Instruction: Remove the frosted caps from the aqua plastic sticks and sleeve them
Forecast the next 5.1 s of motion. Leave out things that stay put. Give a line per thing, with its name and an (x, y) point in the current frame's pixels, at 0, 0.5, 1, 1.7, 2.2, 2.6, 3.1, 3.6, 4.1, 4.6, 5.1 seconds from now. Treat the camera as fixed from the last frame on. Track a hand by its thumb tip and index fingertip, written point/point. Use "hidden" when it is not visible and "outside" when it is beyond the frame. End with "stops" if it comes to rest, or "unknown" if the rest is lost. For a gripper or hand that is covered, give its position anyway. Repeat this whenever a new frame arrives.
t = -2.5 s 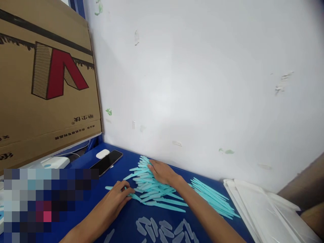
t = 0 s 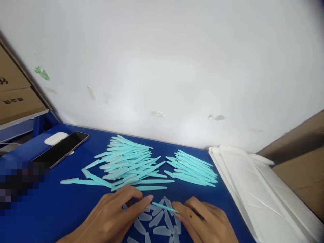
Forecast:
aqua plastic stick: (167, 208) (167, 212) (167, 211) (144, 175) (149, 171) (149, 171) (149, 171) (149, 171) (149, 171) (149, 171) hidden
frosted plastic cap: (149, 202) (150, 207) (149, 209) (131, 183) hidden hidden hidden hidden hidden hidden hidden
aqua plastic stick: hidden hidden hidden hidden hidden hidden (187, 182) (180, 199) (172, 212) (169, 232) (143, 179)
frosted plastic cap: hidden hidden hidden hidden hidden (146, 202) (145, 200) (143, 196) (148, 210) (155, 231) hidden
left hand: (132, 204)/(153, 196) (136, 207)/(153, 198) (135, 210)/(150, 203) (127, 180)/(136, 174) (137, 208)/(148, 209) (131, 205)/(150, 201) (137, 202)/(152, 190) (142, 197)/(143, 194) (148, 209)/(147, 209) (150, 232)/(151, 233) (131, 180)/(133, 180)
right hand: (181, 212)/(172, 206) (180, 216)/(171, 209) (179, 218)/(170, 200) (194, 186)/(191, 184) (193, 187)/(190, 178) (193, 186)/(190, 185) (194, 186)/(194, 183) (189, 203)/(185, 202) (181, 215)/(179, 213) (175, 234)/(171, 230) (192, 198)/(185, 186)

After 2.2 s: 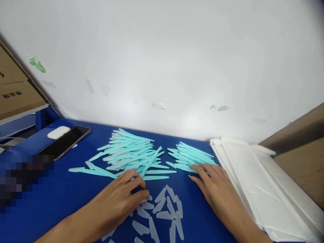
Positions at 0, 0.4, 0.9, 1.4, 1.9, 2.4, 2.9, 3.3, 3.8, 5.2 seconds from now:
aqua plastic stick: hidden hidden (188, 172) (181, 187) (174, 198) (172, 216) (145, 169) (153, 173) (155, 176) hidden
frosted plastic cap: hidden (149, 191) (147, 188) (145, 185) (151, 196) (158, 215) hidden hidden hidden hidden
left hand: (140, 196)/(150, 196) (134, 193)/(152, 190) (140, 190)/(154, 178) (144, 185)/(145, 182) (150, 196)/(149, 196) (153, 217)/(154, 217) (134, 170)/(136, 170) (137, 180)/(138, 178) (137, 180)/(142, 178) (148, 199)/(156, 196)
right hand: (194, 176)/(191, 169) (194, 176)/(192, 175) (195, 175)/(195, 173) (190, 190)/(187, 190) (183, 201)/(181, 200) (177, 218)/(173, 214) (193, 186)/(186, 175) (191, 189)/(182, 182) (191, 189)/(181, 184) (197, 177)/(197, 179)

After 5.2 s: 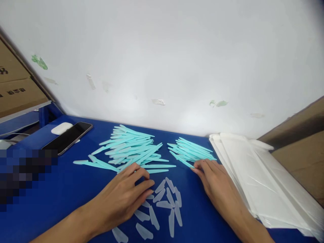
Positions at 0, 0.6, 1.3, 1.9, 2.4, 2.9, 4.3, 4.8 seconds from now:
aqua plastic stick: (186, 163) (182, 168) (173, 169) (164, 169) (138, 152) hidden hidden hidden
aqua plastic stick: hidden hidden hidden hidden hidden (193, 164) (178, 172) (179, 175)
left hand: (149, 189)/(156, 187) (154, 182)/(158, 182) (146, 169)/(155, 165) (138, 166)/(151, 166) (127, 150)/(128, 151) (157, 196)/(161, 190) (148, 159)/(143, 168) (149, 161)/(142, 171)
right hand: (195, 169)/(196, 171) (195, 176)/(189, 168) (197, 176)/(190, 172) (189, 182)/(180, 169) (196, 167)/(191, 158) (201, 166)/(195, 158) (200, 179)/(188, 172) (202, 179)/(190, 174)

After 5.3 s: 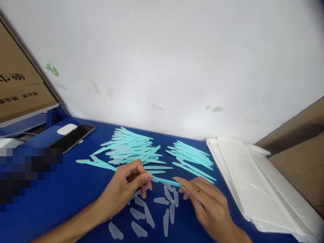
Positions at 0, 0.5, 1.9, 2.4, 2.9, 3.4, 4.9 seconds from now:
aqua plastic stick: (171, 182) (169, 178) (146, 155) (146, 155) (146, 155) (146, 155) hidden
aqua plastic stick: hidden hidden (181, 167) (177, 174) (173, 178) (169, 183) (151, 156)
frosted plastic cap: hidden hidden hidden hidden (153, 173) (152, 176) (135, 161)
aqua plastic stick: hidden hidden hidden (197, 169) (197, 169) (197, 169) (186, 171)
left hand: (150, 171)/(146, 183) (148, 171)/(149, 178) (146, 190)/(145, 192) (148, 181)/(148, 183) (151, 178)/(159, 170) (156, 173)/(156, 174) (139, 163)/(143, 160)
right hand: (191, 188)/(178, 177) (186, 183)/(176, 172) (188, 174)/(185, 171) (184, 179)/(179, 174) (183, 185)/(177, 181) (181, 189)/(174, 184) (190, 172)/(190, 173)

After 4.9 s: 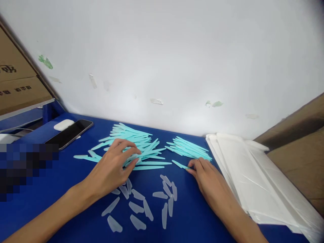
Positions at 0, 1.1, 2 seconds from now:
aqua plastic stick: (185, 167) (170, 180) (155, 160)
left hand: (137, 160)/(141, 156) (150, 167)/(154, 170) (146, 170)/(141, 168)
right hand: (189, 168)/(189, 169) (179, 184)/(175, 184) (186, 173)/(181, 169)

